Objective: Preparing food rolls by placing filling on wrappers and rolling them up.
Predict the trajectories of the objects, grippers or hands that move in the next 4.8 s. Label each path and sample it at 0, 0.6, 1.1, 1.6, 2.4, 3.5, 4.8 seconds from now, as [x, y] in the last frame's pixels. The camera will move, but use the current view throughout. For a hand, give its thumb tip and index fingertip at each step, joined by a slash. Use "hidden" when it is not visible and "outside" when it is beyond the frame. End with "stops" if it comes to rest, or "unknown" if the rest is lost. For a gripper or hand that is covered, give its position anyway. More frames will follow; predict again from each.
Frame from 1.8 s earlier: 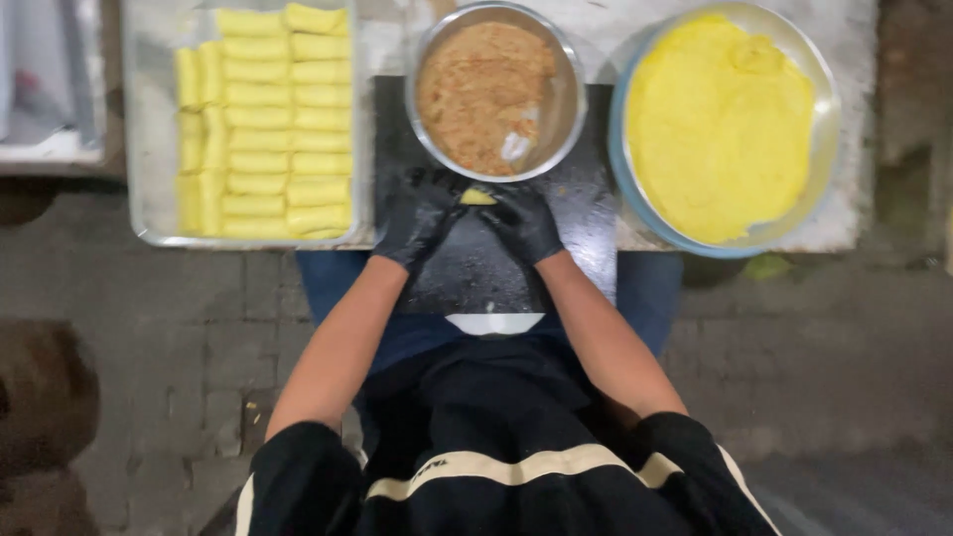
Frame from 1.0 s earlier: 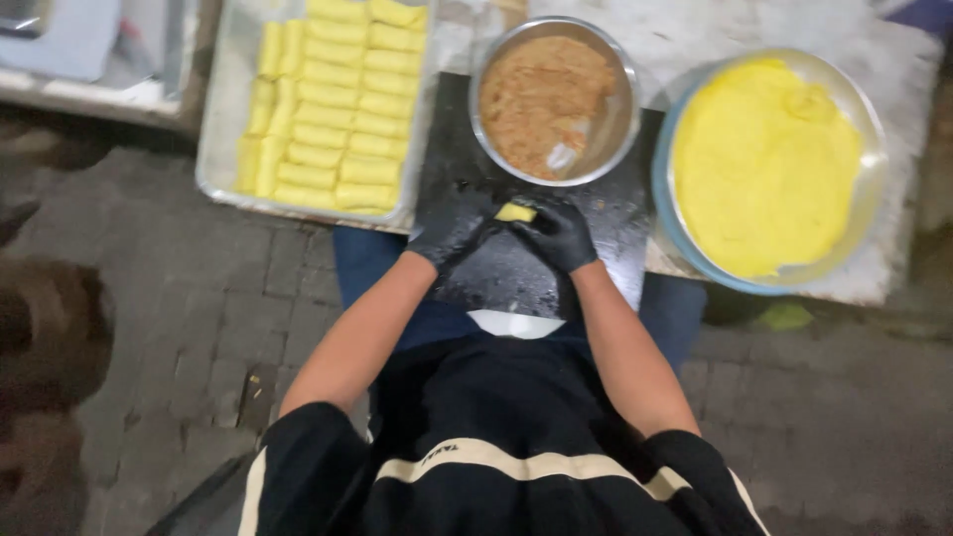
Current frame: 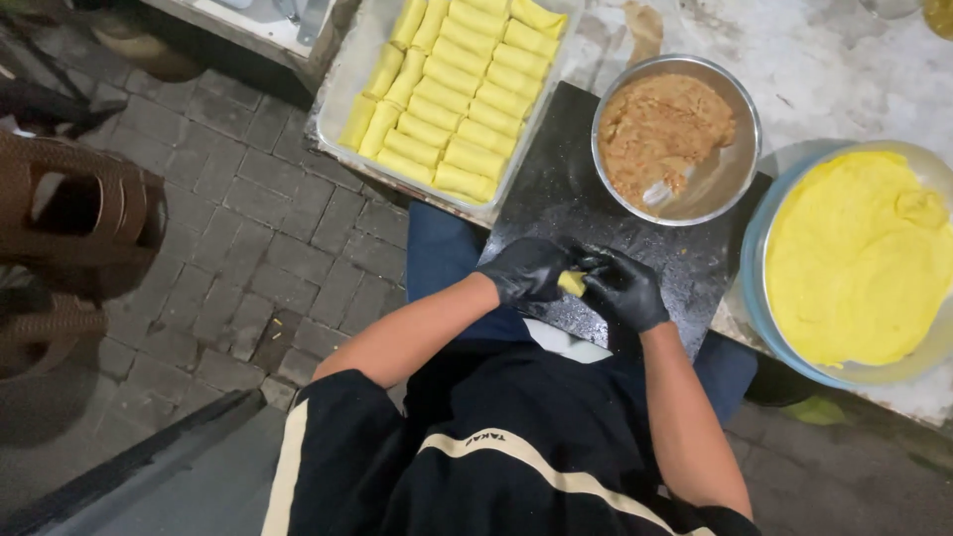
yellow filled roll: [570, 283] [485, 155] [501, 134] [492, 136] [478, 140] stops
thin yellow wrapper: hidden hidden hidden hidden hidden [902, 284] [929, 309]
left hand: [578, 279]/[565, 274] [501, 192]/[489, 171] [485, 152]/[497, 118] [509, 140]/[503, 133] unknown
right hand: [581, 278]/[593, 250] [600, 248]/[605, 234] [596, 240]/[598, 232] [606, 250]/[607, 241] [820, 309]/[830, 294] outside/[949, 269] [949, 321]/[943, 310]

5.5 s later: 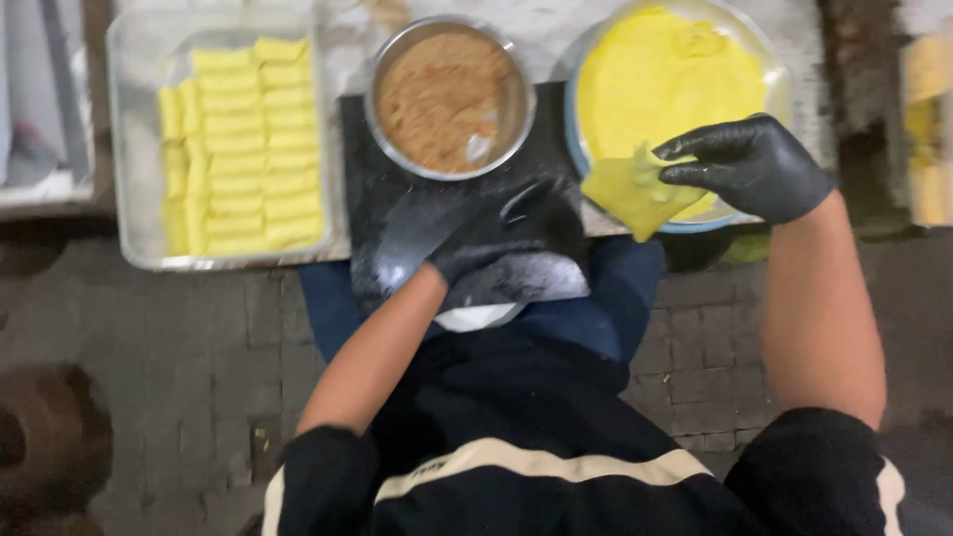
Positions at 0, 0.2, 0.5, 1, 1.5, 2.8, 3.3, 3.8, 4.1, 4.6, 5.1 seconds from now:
thin yellow wrapper: [640, 191] [539, 221] [466, 243] [429, 266] [453, 240] [445, 230] [429, 231] stops
left hand: [540, 248]/[540, 185] [529, 235]/[520, 184] [457, 242]/[450, 227] [431, 218]/[431, 204] [458, 200]/[446, 187] [464, 277]/[459, 276] [442, 306]/[435, 302] [411, 193]/[391, 174] [421, 189]/[406, 163] [419, 189]/[402, 159] [420, 197]/[405, 167]
right hand: [671, 184]/[665, 156] [572, 208]/[580, 183] [507, 230]/[518, 211] [482, 263]/[492, 246] [506, 249]/[530, 217] [486, 281]/[489, 273] [519, 266]/[523, 251] [492, 138]/[481, 115] [481, 144]/[472, 120] [465, 154]/[459, 131] [461, 155]/[457, 147]

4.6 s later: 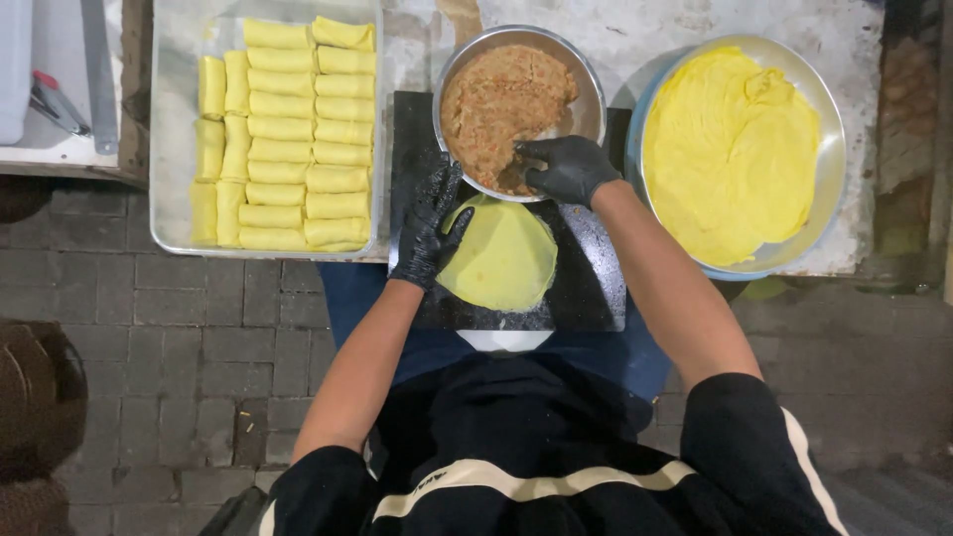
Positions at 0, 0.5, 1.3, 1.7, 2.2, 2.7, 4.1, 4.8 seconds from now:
portion of orange-brown filling: hidden hidden hidden hidden hidden [521, 182] [499, 271] [493, 285]
left hand: [471, 203]/[463, 171] [472, 211]/[464, 180] [470, 208]/[464, 177] [471, 211]/[466, 183] [471, 209]/[465, 181] [470, 210]/[465, 190] [491, 267]/[489, 261] [494, 298]/[492, 257]
right hand: [525, 172]/[518, 146] [521, 173]/[516, 163] [517, 188]/[505, 178] [532, 193]/[514, 177] [529, 212]/[515, 181] [526, 201]/[513, 181] [506, 280]/[498, 253] [493, 299]/[500, 275]

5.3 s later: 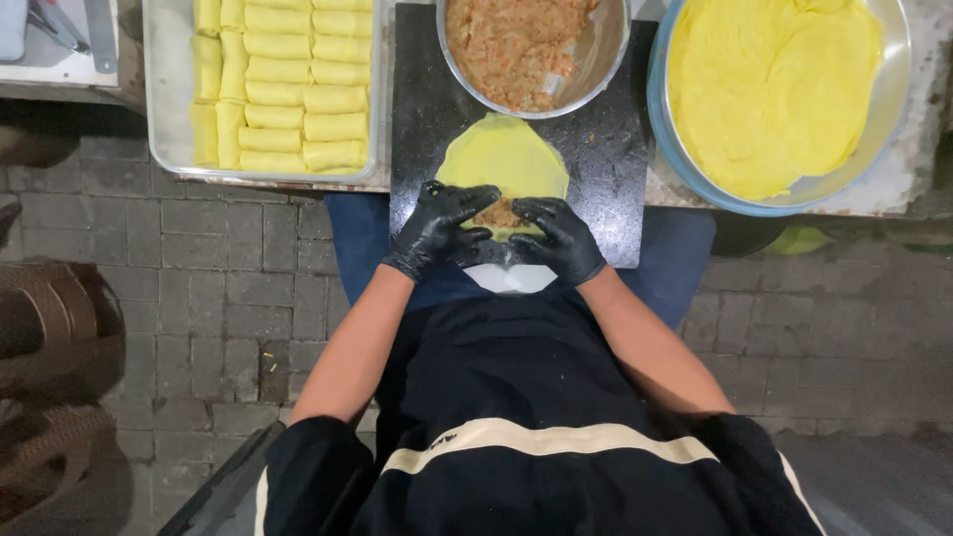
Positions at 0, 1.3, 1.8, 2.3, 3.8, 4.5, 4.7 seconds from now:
left hand: [493, 232]/[499, 199] [482, 223]/[492, 213] [470, 226]/[475, 212] [484, 232]/[473, 231] [475, 229]/[469, 230] [482, 224]/[482, 215] [493, 228]/[498, 210]
right hand: [509, 234]/[518, 213] [524, 226]/[528, 212] [531, 221]/[535, 213] [541, 223]/[531, 205] [552, 100]/[543, 80] [500, 224]/[499, 207] [507, 222]/[505, 204]

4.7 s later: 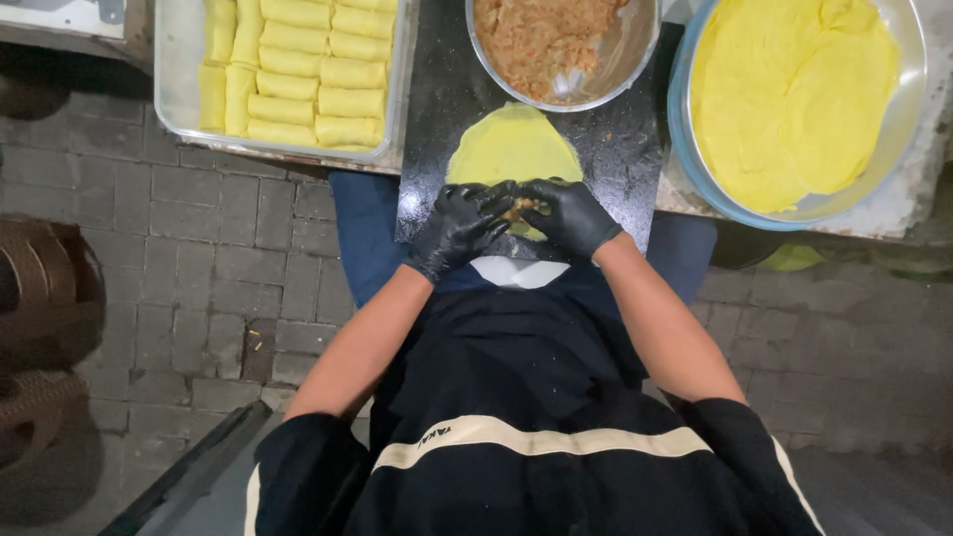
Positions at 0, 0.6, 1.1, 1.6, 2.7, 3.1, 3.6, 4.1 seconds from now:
left hand: [507, 219]/[514, 202] [515, 231]/[525, 200] [508, 222]/[515, 194] [500, 237]/[490, 228] [496, 182]/[496, 174] [512, 209]/[514, 186] [512, 209]/[515, 186] [442, 203]/[420, 172]
right hand: [520, 215]/[520, 196] [578, 174]/[575, 150] [630, 44]/[615, 34] [570, 186]/[573, 174] [536, 196]/[539, 181] [522, 207]/[521, 187] [523, 209]/[524, 196] [567, 222]/[569, 212]

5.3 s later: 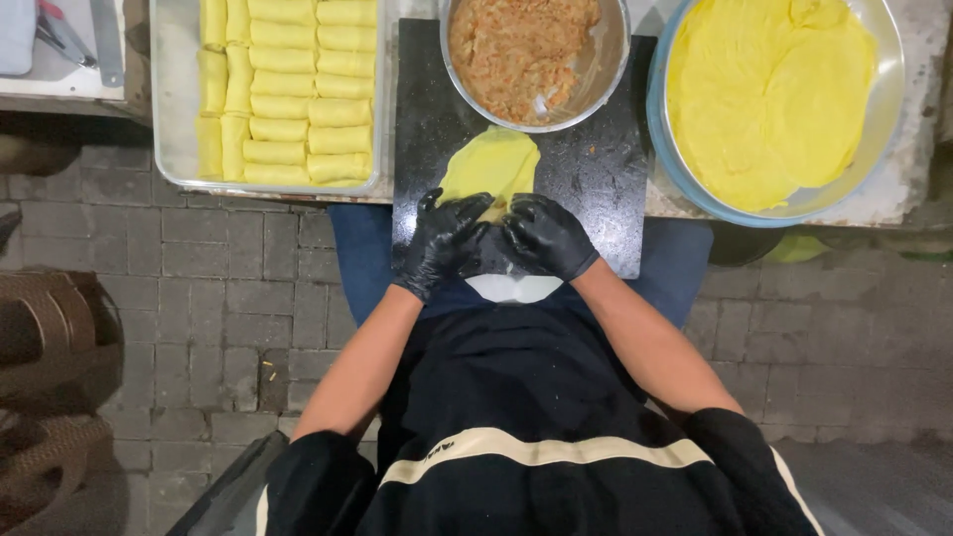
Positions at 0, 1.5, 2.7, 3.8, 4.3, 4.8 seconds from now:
left hand: [494, 221]/[494, 200] [469, 209]/[458, 187] [483, 232]/[477, 218] [495, 216]/[495, 211] [457, 189]/[480, 173] [500, 210]/[497, 186]
right hand: [499, 231]/[503, 221] [502, 247]/[507, 236] [522, 207]/[519, 198] [495, 221]/[493, 195] [521, 190]/[542, 174] [512, 219]/[520, 196]

